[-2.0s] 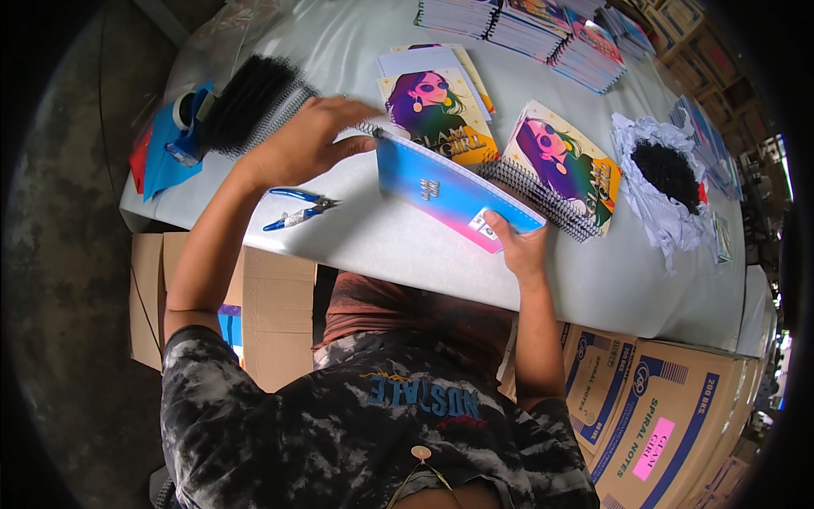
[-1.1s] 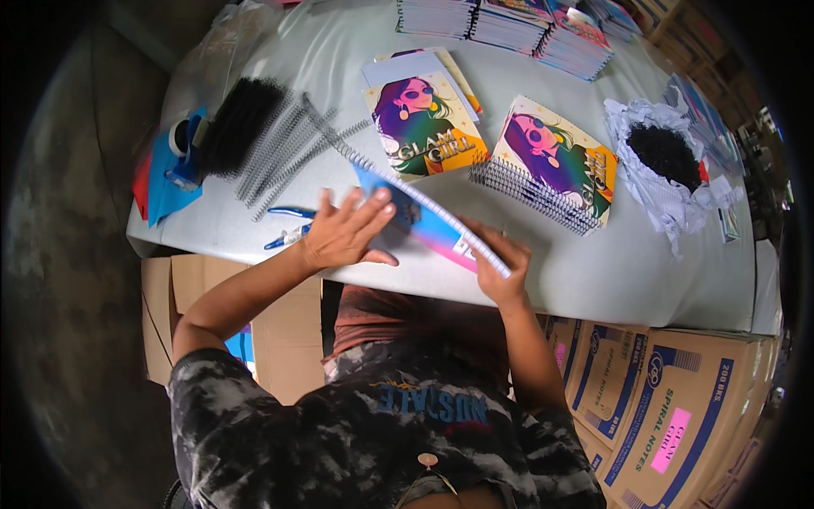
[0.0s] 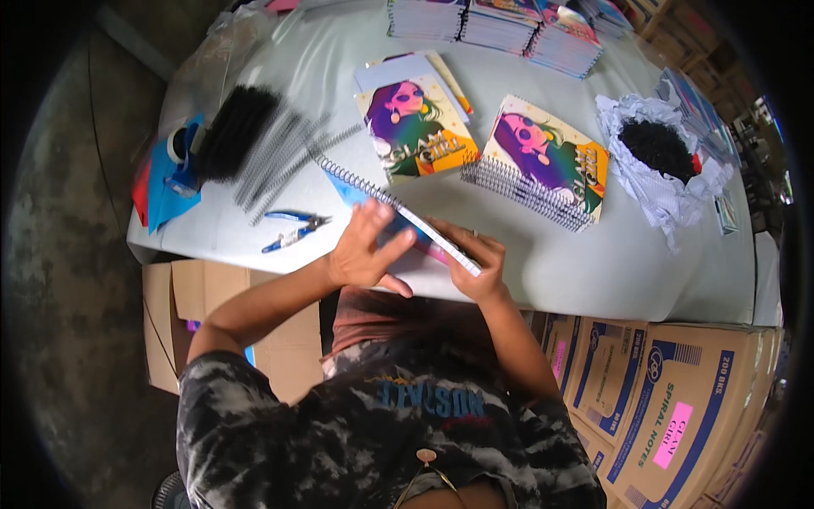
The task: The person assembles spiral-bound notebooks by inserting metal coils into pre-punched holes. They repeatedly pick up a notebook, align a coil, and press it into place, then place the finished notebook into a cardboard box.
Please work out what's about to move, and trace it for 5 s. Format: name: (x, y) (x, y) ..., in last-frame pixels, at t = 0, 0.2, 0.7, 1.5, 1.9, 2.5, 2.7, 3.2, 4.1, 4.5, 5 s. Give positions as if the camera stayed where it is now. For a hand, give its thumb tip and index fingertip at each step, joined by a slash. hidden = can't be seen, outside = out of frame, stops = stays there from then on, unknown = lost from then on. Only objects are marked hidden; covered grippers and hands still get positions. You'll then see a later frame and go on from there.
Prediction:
Glam Girl notebook with blue-pink back: (410, 229) (415, 226) (391, 237) (391, 223) (399, 184) (436, 223) (507, 177) (549, 147) stops
black spiral binding coil: (341, 173) (324, 168) (370, 216) (351, 187) (391, 219) (463, 190) (545, 150) (563, 116) stops
Glam Girl notebook with blue-pink back: (416, 127) (416, 127) (416, 127) (416, 127) (416, 127) (416, 127) (416, 127) (433, 96) (414, 72) (426, 85) (412, 160)
left hand: (407, 298)/(404, 227) (419, 215)/(387, 186) (414, 293)/(398, 215) (423, 290)/(413, 223) (389, 250)/(383, 187) (411, 169)/(415, 158) (457, 148)/(460, 130) (485, 131)/(455, 94) (387, 83)/(401, 68) (402, 122)/(405, 103) (333, 176)/(299, 116)
right hand: (438, 246)/(436, 217) (435, 233)/(436, 202) (422, 245)/(408, 214) (403, 251)/(397, 206) (385, 276)/(393, 166) (437, 189)/(449, 175) (567, 161)/(585, 145) (594, 187)/(603, 179) (442, 181)/(468, 126) (464, 186)/(487, 140) (443, 186)/(443, 172)

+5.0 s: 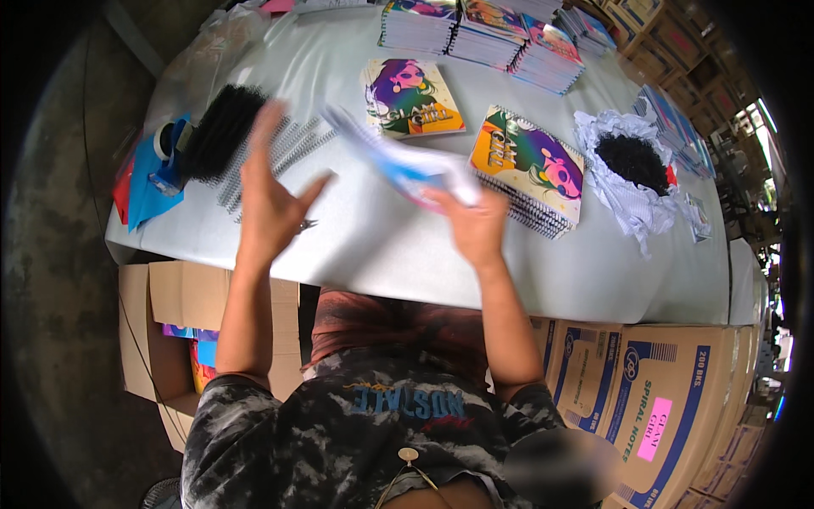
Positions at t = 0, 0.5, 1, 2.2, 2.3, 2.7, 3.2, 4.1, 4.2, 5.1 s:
Glam Girl notebook with blue-pink back: (404, 165) (427, 203) (432, 200) (430, 199) (425, 202) (425, 203) (422, 204) (414, 220) (413, 219) (377, 247)
black spiral binding coil: hidden hidden hidden (350, 199) (306, 200) (305, 193) (297, 200) (292, 170) (288, 164) (311, 214)
left hand: (322, 180)/(294, 118) (374, 211)/(377, 189) (329, 180)/(328, 159) (366, 202)/(357, 164) (355, 184)/(346, 172) (347, 147)/(342, 178) (344, 133)/(330, 168) (332, 190)/(342, 163) (353, 184)/(358, 129) (353, 262)/(298, 186)
right hand: (428, 193)/(428, 180) (450, 227)/(456, 216) (461, 218)/(462, 206) (466, 216)/(466, 193) (465, 218)/(464, 197) (466, 219)/(460, 201) (461, 220)/(458, 201) (451, 235)/(444, 213) (449, 235)/(441, 214) (411, 264)/(406, 241)

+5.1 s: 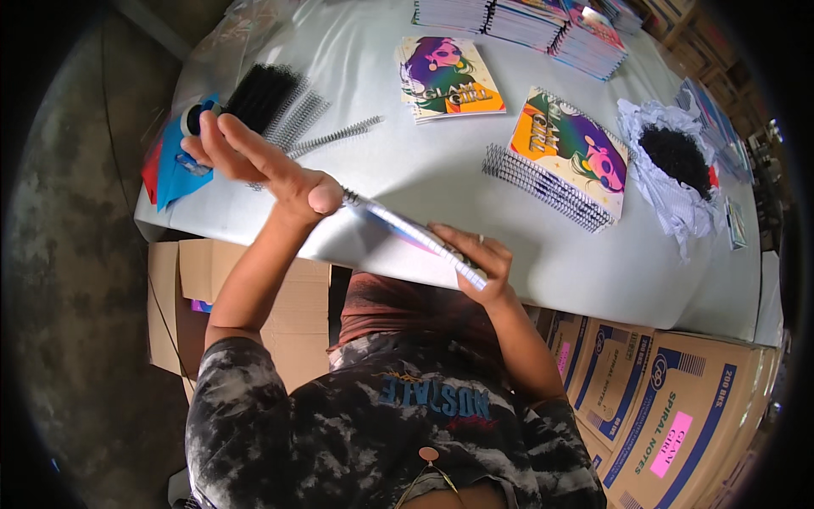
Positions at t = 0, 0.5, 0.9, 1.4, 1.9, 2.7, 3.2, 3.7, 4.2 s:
Glam Girl notebook with blue-pink back: (410, 233) (418, 230) (416, 229) (410, 227) (414, 220) (426, 226) (417, 229) (417, 231) (430, 223)
black spiral binding coil: (343, 196) (365, 185) (374, 181) (372, 187) (355, 161) (342, 163) (339, 161) (388, 190) (361, 157)
left hand: (386, 246)/(331, 167) (409, 233)/(371, 156) (400, 175)/(362, 140) (384, 193)/(296, 98) (399, 264)/(388, 214) (393, 212)/(404, 173) (419, 272)/(393, 182) (424, 241)/(363, 137) (401, 187)/(421, 171)
right hand: (445, 252)/(441, 228) (447, 242)/(449, 214) (447, 242)/(445, 217) (442, 237)/(437, 216) (455, 234)/(453, 213) (457, 235)/(453, 212) (442, 238)/(438, 214) (442, 238)/(439, 212) (457, 225)/(455, 204)

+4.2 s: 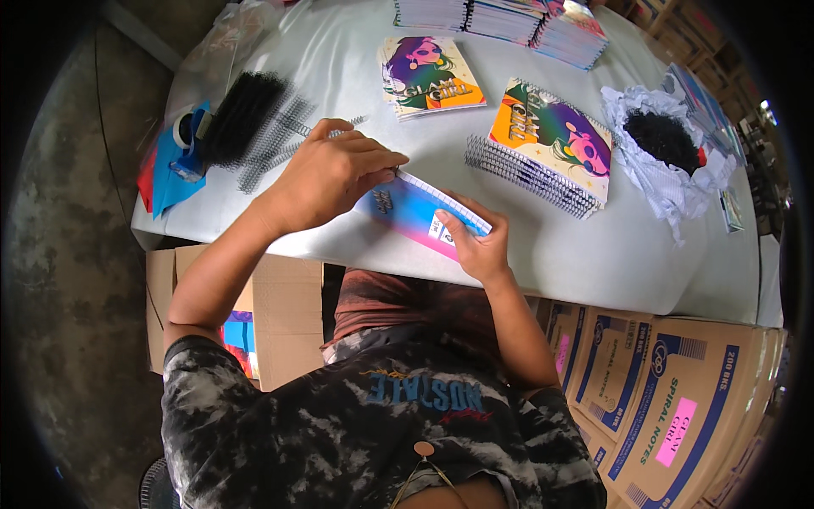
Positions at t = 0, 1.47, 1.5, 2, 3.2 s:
Glam Girl notebook with blue-pink back: (413, 213) (399, 210) (403, 207) (397, 211) (384, 180)
black spiral binding coil: (341, 150) (324, 148) (337, 150) (362, 180) (364, 150)
left hand: (381, 177)/(401, 161) (413, 270)/(394, 183) (413, 285)/(406, 204) (429, 237)/(372, 136) (450, 280)/(432, 177)
right hand: (440, 212)/(438, 192) (424, 217)/(421, 191) (425, 215)/(424, 189) (426, 223)/(415, 195) (419, 220)/(424, 186)

